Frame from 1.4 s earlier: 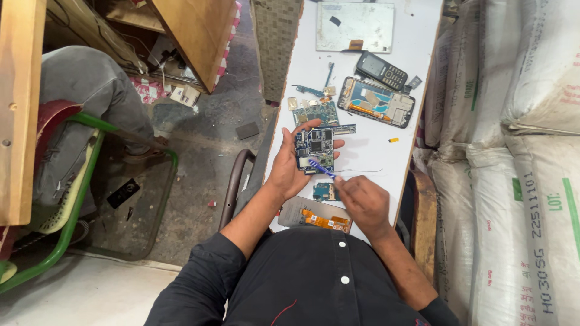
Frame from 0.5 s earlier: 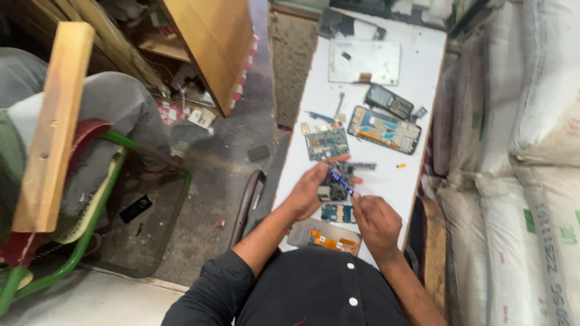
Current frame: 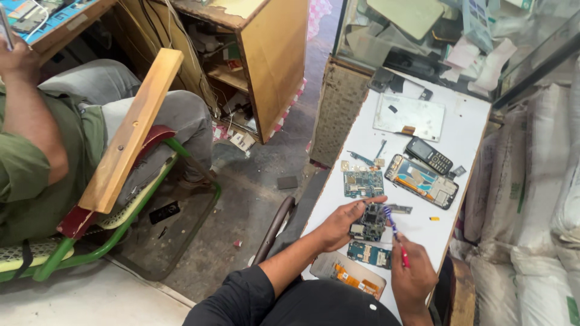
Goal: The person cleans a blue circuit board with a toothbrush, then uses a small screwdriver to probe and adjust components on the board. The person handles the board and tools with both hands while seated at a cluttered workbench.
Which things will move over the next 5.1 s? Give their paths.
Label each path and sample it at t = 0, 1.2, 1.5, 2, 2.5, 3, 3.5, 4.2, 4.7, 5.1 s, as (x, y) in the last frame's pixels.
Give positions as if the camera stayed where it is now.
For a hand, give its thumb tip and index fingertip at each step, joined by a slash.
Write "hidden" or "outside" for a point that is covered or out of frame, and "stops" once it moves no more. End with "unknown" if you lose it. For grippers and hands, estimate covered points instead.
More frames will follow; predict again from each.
blue and pink toothbrush: (398, 238) (399, 241) (405, 240) (402, 239) (410, 238) (388, 237) (412, 236) (414, 238) (395, 240) (387, 237)
left hand: (362, 202)/(385, 199) (371, 211)/(390, 205) (369, 212)/(389, 207) (370, 208)/(387, 204) (370, 209)/(386, 205) (372, 209)/(389, 205) (367, 208)/(387, 206) stops
right hand: (394, 242)/(400, 235) (395, 244)/(398, 238) (400, 244)/(404, 235) (399, 244)/(399, 239) (406, 243)/(413, 231) (387, 249)/(389, 240) (408, 244)/(414, 233) (410, 244)/(416, 235) (391, 246)/(391, 240) (385, 248)/(387, 236)

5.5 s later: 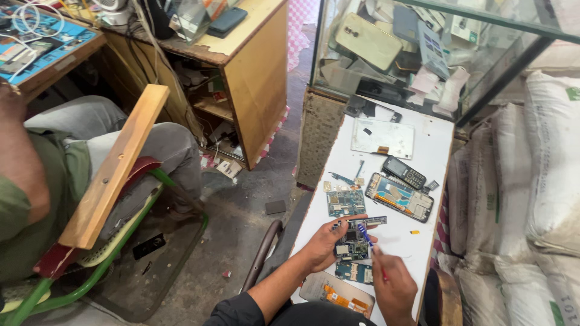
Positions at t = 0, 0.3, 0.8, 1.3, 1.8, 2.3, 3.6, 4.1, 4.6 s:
blue and pink toothbrush: (373, 249) (370, 248) (399, 246) (384, 243) (366, 245) (362, 248) (386, 241) (410, 231) (404, 186)
left hand: (345, 221)/(366, 217) (344, 219)/(364, 216) (343, 219)/(363, 217) (345, 216)/(364, 216) (343, 216)/(363, 216) (338, 211)/(362, 215) (343, 210)/(365, 215) stops
right hand: (373, 259)/(375, 256) (369, 259)/(371, 256) (395, 252)/(401, 245) (380, 251)/(383, 244) (365, 256)/(365, 248) (360, 253)/(364, 257) (380, 247)/(383, 239) (405, 240)/(409, 234) (404, 193)/(406, 186)

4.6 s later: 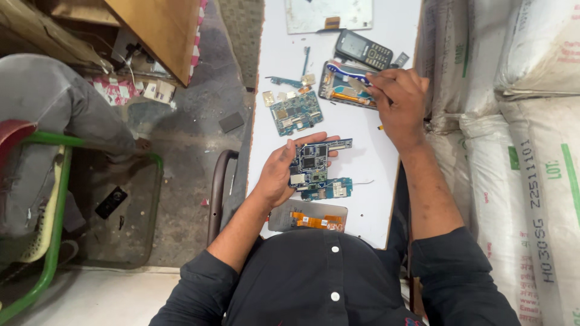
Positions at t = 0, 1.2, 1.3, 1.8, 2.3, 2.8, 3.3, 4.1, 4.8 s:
small orange screwdriver: (349, 97) (394, 110) (413, 130) (387, 160) (375, 164) (360, 174) (356, 166) (348, 144) (350, 145)
left hand: (290, 139)/(325, 135) (281, 141)/(321, 140) (280, 141)/(320, 140) (291, 145)/(322, 140) (311, 154)/(327, 139) (305, 149)/(325, 136) (290, 139)/(317, 130) (284, 140)/(311, 127) (287, 140)/(309, 126)
right hand: (367, 87)/(368, 77) (387, 121)/(394, 119) (404, 137)/(430, 118) (377, 159)/(415, 157) (364, 164)/(400, 163) (351, 172)/(367, 172) (350, 168)/(361, 169) (353, 152)/(351, 143) (356, 151)/(353, 144)

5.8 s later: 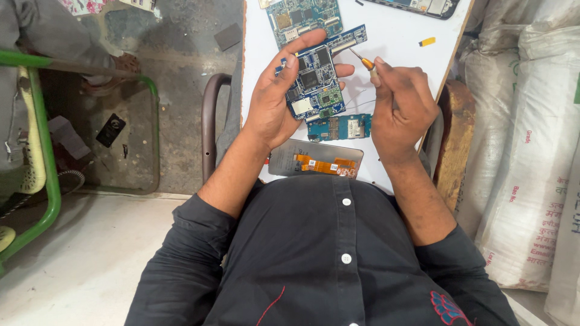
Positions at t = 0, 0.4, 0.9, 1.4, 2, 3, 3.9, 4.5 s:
small orange screwdriver: (370, 65) (371, 63) (360, 71) (425, 51) (513, 120) (349, 167) (434, 84) (420, 70)
left hand: (291, 58)/(321, 34) (285, 54)/(320, 35) (285, 55)/(319, 34) (287, 53)/(322, 39) (279, 54)/(318, 39) (273, 48)/(313, 33) (294, 63)/(331, 52) (305, 66)/(337, 51)
right hand: (373, 74)/(378, 60) (372, 73)/(374, 63) (363, 81)/(366, 72) (420, 74)/(432, 51) (530, 168)/(488, 121) (320, 183)/(322, 166) (391, 85)/(400, 72) (361, 84)/(387, 53)

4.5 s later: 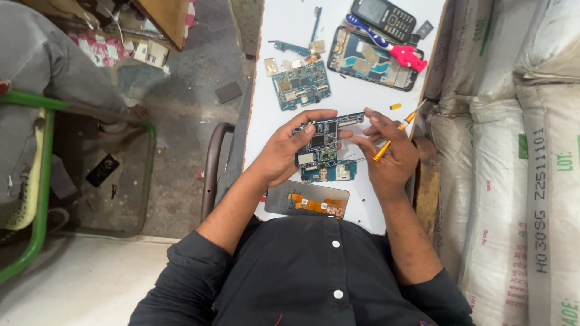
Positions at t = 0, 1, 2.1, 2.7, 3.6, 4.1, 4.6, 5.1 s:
blue L-shaped circuit board: (318, 141) (318, 147) (317, 154) (319, 157) (314, 153) (313, 151) (313, 138) (316, 138)
small orange screwdriver: (397, 132) (402, 135) (395, 147) (393, 144) (351, 194) (341, 209) (344, 204) (348, 197)
left hand: (311, 125)/(334, 114) (305, 117)/(336, 114) (312, 132)/(336, 127) (309, 131)/(336, 129) (281, 116)/(329, 121) (294, 124)/(327, 116) (291, 118)/(320, 102) (304, 125)/(322, 101)
right hand: (352, 139)/(372, 119) (367, 131)/(375, 125) (346, 156)/(361, 136) (360, 142)/(363, 132) (342, 193)/(339, 174) (331, 204)/(329, 194) (336, 198)/(332, 190) (337, 193)/(336, 181)

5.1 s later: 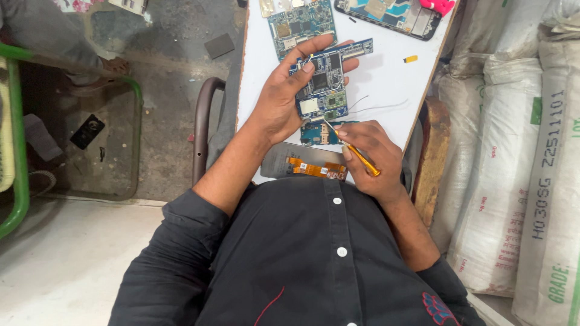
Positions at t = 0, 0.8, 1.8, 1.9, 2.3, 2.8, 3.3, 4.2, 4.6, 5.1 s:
small orange screwdriver: (354, 151) (354, 149) (352, 147) (352, 148) (351, 148) (351, 148) (349, 148) (355, 149) (335, 136) (322, 121)
left hand: (310, 64)/(330, 39) (303, 60)/(327, 35) (304, 60)/(327, 37) (304, 59)/(327, 37) (300, 57)/(325, 36) (295, 56)/(322, 35) (295, 55)/(324, 36) (291, 54)/(329, 37) (275, 47)/(332, 38) (279, 49)/(337, 38)
right hand: (342, 147)/(342, 133) (341, 144)/(339, 131) (338, 143)/(337, 130) (338, 143)/(337, 129) (338, 143)/(335, 129) (337, 145)/(336, 130) (337, 145)/(336, 129) (341, 145)/(343, 127) (323, 128)/(324, 112) (314, 122)/(313, 98)

